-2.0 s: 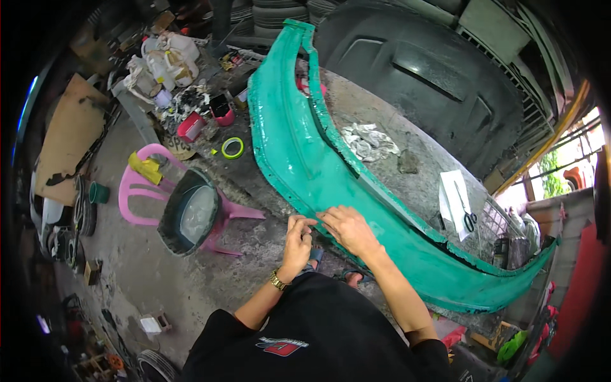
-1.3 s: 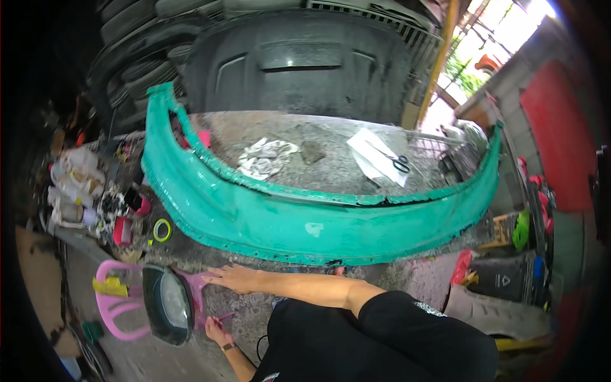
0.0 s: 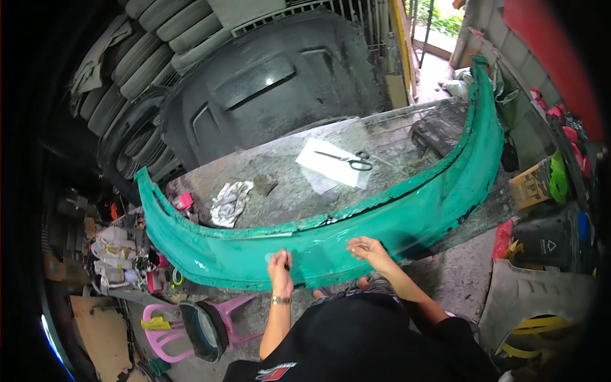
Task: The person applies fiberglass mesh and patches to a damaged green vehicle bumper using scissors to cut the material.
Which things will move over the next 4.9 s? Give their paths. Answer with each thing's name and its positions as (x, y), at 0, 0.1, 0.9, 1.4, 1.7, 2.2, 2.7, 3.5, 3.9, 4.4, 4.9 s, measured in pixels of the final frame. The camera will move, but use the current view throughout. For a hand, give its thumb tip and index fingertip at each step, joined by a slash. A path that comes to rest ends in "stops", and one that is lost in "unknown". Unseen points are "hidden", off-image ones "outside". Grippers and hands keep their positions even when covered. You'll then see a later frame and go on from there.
black-handled scissors: (348, 160) (348, 160) (343, 160) (381, 150) (386, 152) stops
translucent fiberglass sheet: (341, 150) (341, 150) (341, 150) (341, 150) (341, 150) (341, 150) (344, 155) (330, 156) (317, 147) (301, 245) (326, 272)
left hand: (283, 253)/(283, 252) (288, 261)/(289, 266) (277, 319)/(283, 319) (276, 309)/(279, 312) (283, 303)/(286, 306) (292, 314)/(295, 315) (290, 317)/(292, 319) (287, 311)/(289, 310) (292, 290)/(295, 297) (334, 240)/(350, 234) (330, 249)/(334, 240)
right hand: (354, 249)/(349, 244) (358, 236)/(353, 231) (359, 171)/(353, 156) (390, 161)/(388, 148) (359, 170)/(362, 159) (354, 171)/(357, 157) (355, 169)/(358, 155) (344, 154)/(347, 154) (350, 148)/(352, 147) (371, 223)/(365, 214) (394, 251)/(392, 247)

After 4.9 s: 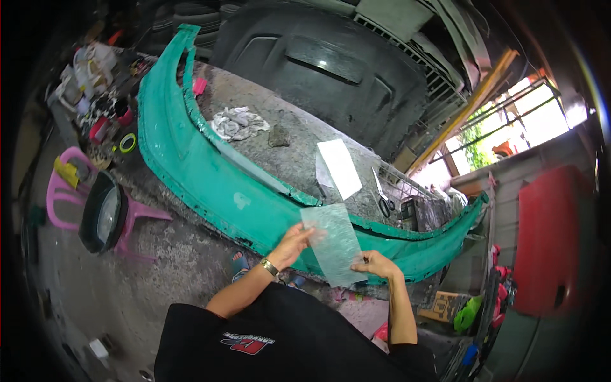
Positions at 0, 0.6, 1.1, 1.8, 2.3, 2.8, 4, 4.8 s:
translucent fiberglass sheet: (334, 244) (340, 262) (313, 224) (301, 220) (300, 212) (304, 214) (357, 242) (339, 229)
left hand: (314, 229)/(318, 225) (295, 244)/(290, 244) (280, 202)/(277, 201) (280, 198)/(279, 197) (279, 192)/(276, 192) (280, 191)/(277, 191) (320, 213)/(324, 207) (323, 204)/(326, 199)
right hand: (353, 268)/(350, 264) (364, 255)/(370, 250) (356, 221)/(361, 220) (353, 233)/(356, 232) (350, 227)/(353, 227) (351, 229)/(354, 228) (338, 248)/(343, 247) (329, 227)/(339, 225)

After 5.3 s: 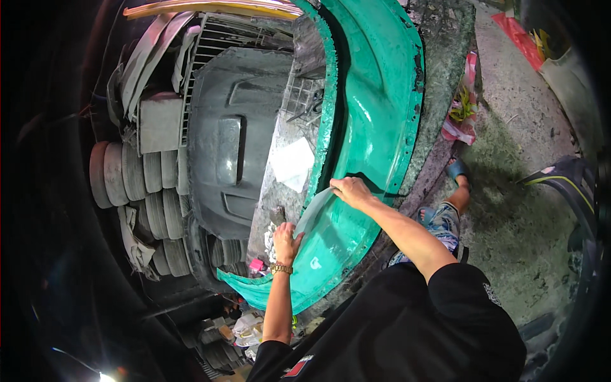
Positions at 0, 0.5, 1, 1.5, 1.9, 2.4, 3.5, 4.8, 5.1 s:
translucent fiberglass sheet: (313, 211) (315, 213) (314, 210) (313, 209) (314, 206) (307, 217) (292, 229) stops
left hand: (303, 234)/(294, 230) (298, 238)/(292, 238) (296, 237)/(291, 238) (296, 237)/(291, 237) (296, 238)/(290, 232) (287, 264)/(278, 256) (301, 316)/(296, 313) (342, 282)/(341, 280) (407, 309)/(414, 311)
right hand: (333, 191)/(337, 187) (338, 186)/(338, 184) (336, 181)/(332, 178) (335, 180)/(332, 177) (335, 176)/(339, 171) (326, 206)/(331, 185) (321, 258)/(321, 244) (316, 113)/(311, 113) (299, 137)/(298, 135)

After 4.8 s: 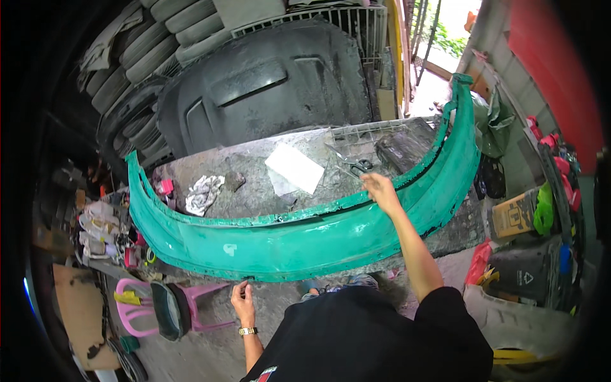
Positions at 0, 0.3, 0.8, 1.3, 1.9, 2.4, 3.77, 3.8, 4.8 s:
black-handled scissors: (351, 162) (351, 162) (351, 162) (351, 162) (351, 164) (363, 166) (358, 216) (360, 215) (339, 215)
left hand: (248, 286)/(247, 284) (266, 337)/(269, 342) outside (291, 368)/(295, 370) (321, 370)/(326, 373) (310, 358)/(315, 361) (297, 224)/(300, 231) (295, 225)/(297, 232) (299, 216)/(298, 214)
right hand: (366, 186)/(362, 179) (325, 168)/(324, 163) (315, 173)/(315, 161) (357, 152)/(360, 151) (362, 170)/(360, 155) (366, 163)/(366, 153) (377, 222)/(388, 216) (380, 222)/(390, 214) (366, 221)/(361, 208)

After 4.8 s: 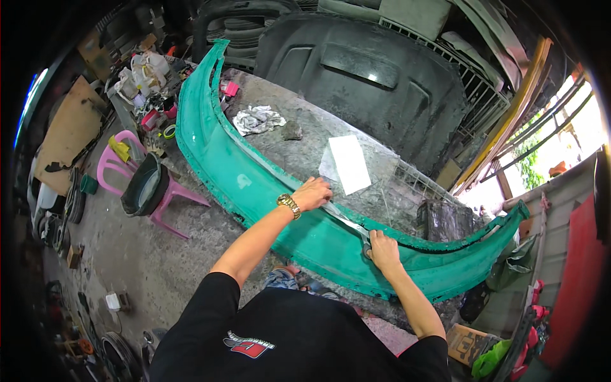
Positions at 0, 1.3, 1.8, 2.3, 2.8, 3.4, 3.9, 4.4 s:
black-handled scissors: (357, 229) (346, 229) (344, 223) (341, 224) (333, 218) (326, 216) (325, 213) (319, 210)
narrow fiberglass strip: hidden hidden (330, 200) (328, 197) (330, 202) (322, 200) (323, 195) (320, 193)
left hand: (324, 203)/(325, 201) (321, 204)/(325, 203) (319, 202)/(326, 196) (307, 196)/(310, 192) (311, 196)/(314, 193) (297, 186)/(301, 185) (298, 184)/(300, 182) (289, 178)/(291, 177)
right hand: (370, 251)/(375, 238) (352, 252)/(362, 240) (352, 242)/(358, 233) (347, 245)/(355, 234) (343, 240)/(347, 228) (327, 236)/(340, 225) (335, 235)/(339, 224) (319, 230)/(332, 219)

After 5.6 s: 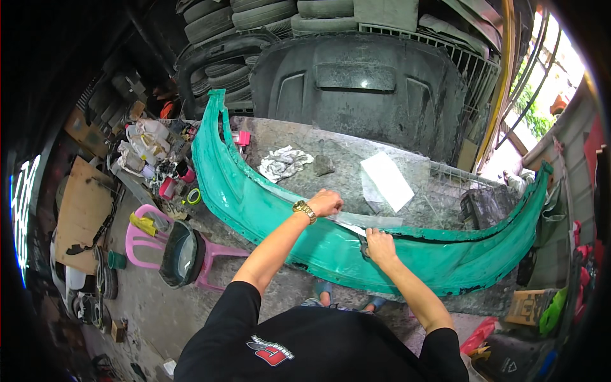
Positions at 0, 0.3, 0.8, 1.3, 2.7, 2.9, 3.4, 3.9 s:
black-handled scissors: (357, 230) (356, 230) (388, 280) (398, 268) stops
narrow fiberglass strip: (369, 221) (367, 210) (377, 221) (406, 254) (417, 254) (416, 252) (417, 246) (417, 237)
left hand: (335, 213)/(336, 210) (339, 208)/(339, 205) (353, 233)/(354, 228) (380, 264)/(377, 261) (382, 250)/(381, 252) (382, 253)/(379, 254) (383, 237)/(377, 240) (383, 231)/(379, 234)
right hand: (371, 245)/(372, 236) (367, 244)/(371, 236) (402, 299)/(406, 283) (412, 283)/(412, 271) (441, 260)/(439, 263) (443, 261)/(444, 263) (446, 261)/(449, 261) (447, 250)/(449, 251)

